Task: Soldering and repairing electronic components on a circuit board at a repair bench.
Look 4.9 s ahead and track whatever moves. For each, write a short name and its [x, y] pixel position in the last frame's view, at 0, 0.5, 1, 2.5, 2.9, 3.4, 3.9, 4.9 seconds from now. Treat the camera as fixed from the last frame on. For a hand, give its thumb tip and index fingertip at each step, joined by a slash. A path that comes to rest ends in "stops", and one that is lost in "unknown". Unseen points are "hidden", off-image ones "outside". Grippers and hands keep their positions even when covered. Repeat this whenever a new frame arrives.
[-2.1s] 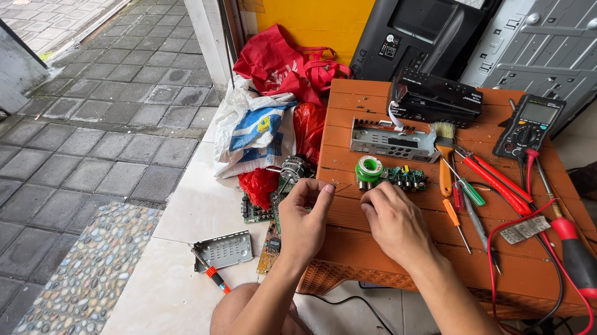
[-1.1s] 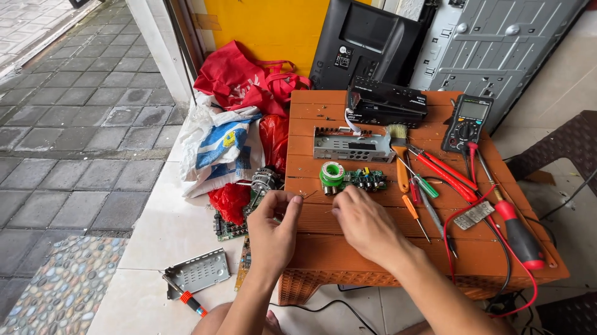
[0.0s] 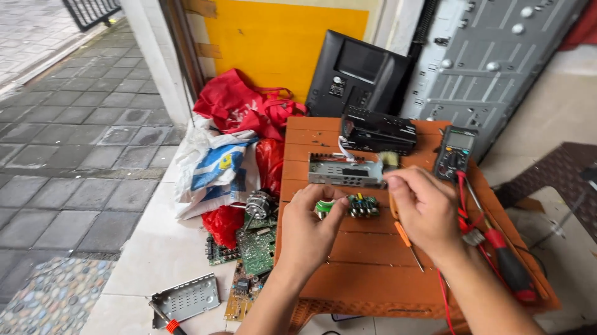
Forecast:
short thin wire: [347, 211] [336, 203] [344, 203] [340, 205] [340, 210] hidden hidden [341, 209]
left hand: [344, 204]/[342, 202] [334, 210]/[331, 206] [336, 208]/[337, 208] [336, 213]/[333, 212] [339, 215]/[336, 214] stops
right hand: [393, 180]/[387, 178] [343, 206]/[341, 204] [349, 200]/[346, 202] [347, 206]/[339, 207] [348, 211]/[344, 213] [360, 187]/[354, 190] [359, 184]/[345, 194] [345, 208]/[342, 210]

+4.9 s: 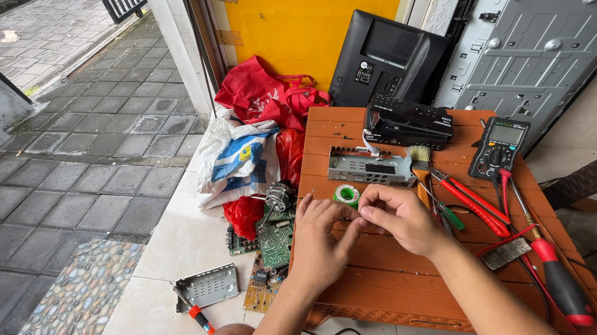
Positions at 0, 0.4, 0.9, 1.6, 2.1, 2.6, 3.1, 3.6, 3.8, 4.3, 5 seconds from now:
left hand: [361, 222]/[354, 222] [360, 221]/[355, 221] [363, 224]/[358, 223] [363, 223]/[357, 222] [346, 213]/[347, 199] [361, 220]/[355, 218] [355, 221]/[352, 218] [356, 220]/[352, 219] [355, 221]/[350, 220] [356, 225]/[354, 221] [354, 224]/[351, 225]

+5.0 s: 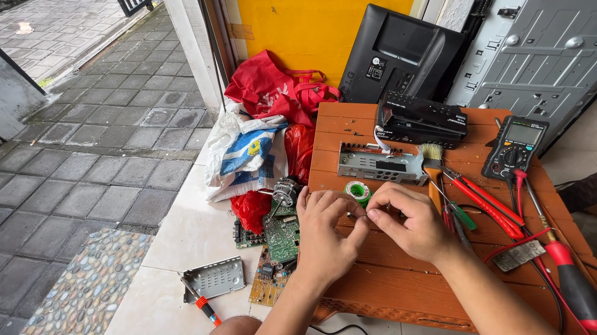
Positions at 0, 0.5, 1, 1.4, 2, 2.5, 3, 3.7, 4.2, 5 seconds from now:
short thin wire: [365, 214] [365, 215] [367, 210] [366, 211] [366, 210] [369, 212] [365, 209] [373, 198] [367, 210] [378, 197]
left hand: [363, 220]/[360, 221] [361, 220]/[356, 220] [362, 217]/[358, 216] [364, 218]/[360, 213] [362, 216]/[359, 213] [364, 216]/[361, 207] [362, 213]/[358, 208] [361, 216]/[357, 210] [366, 214]/[364, 211] [346, 260]/[352, 258]
right hand: [372, 215]/[371, 216] [371, 217]/[363, 213] [374, 211]/[371, 208] [374, 210]/[372, 208] [373, 210]/[371, 207] [377, 213]/[375, 215] [371, 213]/[369, 205] [384, 197]/[382, 192] [373, 202]/[370, 205] [388, 199]/[389, 198]

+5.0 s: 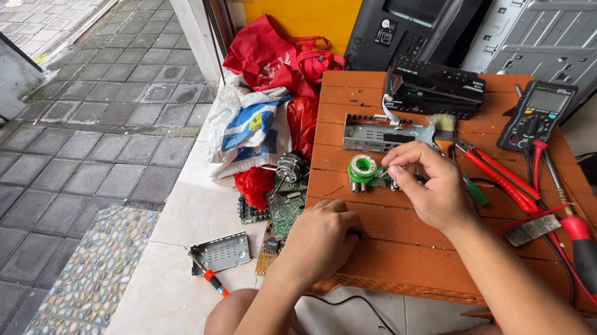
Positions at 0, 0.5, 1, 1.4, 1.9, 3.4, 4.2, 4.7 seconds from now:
short thin wire: [383, 170] [385, 168] [377, 172] [370, 176] [370, 185] stops
small black electronic component: [359, 234] [367, 198] [354, 182] [356, 180] hidden [364, 187] stops
left hand: [349, 234]/[356, 233] [359, 205]/[359, 198] [352, 189]/[346, 178] [357, 188]/[355, 177] [362, 195]/[370, 184] [362, 195]/[361, 185] stops
right hand: [394, 172]/[396, 171] [397, 168]/[396, 165] [393, 169]/[388, 162] [381, 181]/[381, 176] [376, 193]/[375, 165] [377, 182]/[373, 178] [375, 185]/[373, 183] [374, 186]/[372, 178]

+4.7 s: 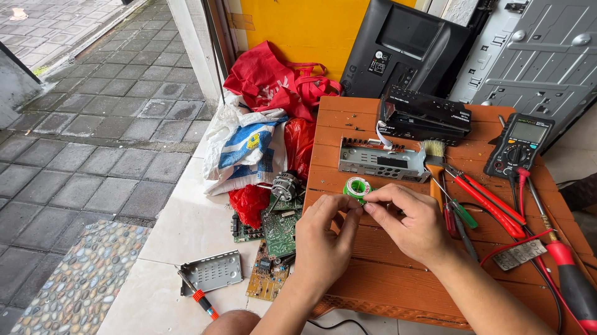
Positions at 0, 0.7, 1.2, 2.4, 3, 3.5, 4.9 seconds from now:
right hand: [370, 207]/[368, 200] [369, 207]/[369, 203] [370, 206]/[370, 202] [366, 209]/[360, 212] [369, 213]/[367, 203] [370, 209]/[368, 210] [373, 213]/[368, 214]

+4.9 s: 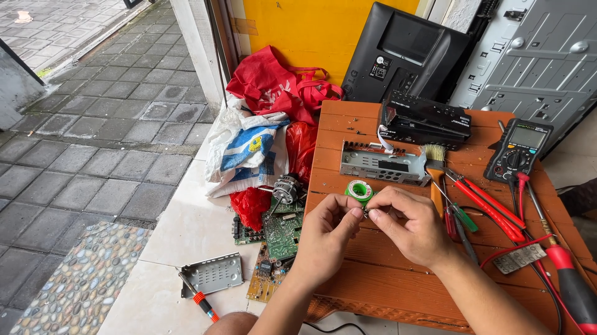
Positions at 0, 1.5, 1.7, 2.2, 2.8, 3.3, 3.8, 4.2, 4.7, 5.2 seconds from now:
small black electronic component: [363, 211] [360, 206] [361, 206] [363, 208] [360, 207] [361, 220] [362, 233] stops
left hand: [359, 214]/[359, 214] [354, 209]/[357, 204] [354, 208]/[359, 204] [356, 209]/[361, 204] [353, 207]/[352, 191] [364, 228]/[360, 218] [362, 215]/[363, 209] [356, 212]/[359, 210] [358, 214]/[356, 208] [360, 219]/[351, 210]
right hand: [374, 215]/[369, 216] [373, 216]/[368, 214] [373, 215]/[369, 213] [375, 216]/[371, 215] [375, 213]/[369, 210] [380, 208]/[374, 205] [373, 213]/[365, 217] [367, 215]/[358, 203] stops

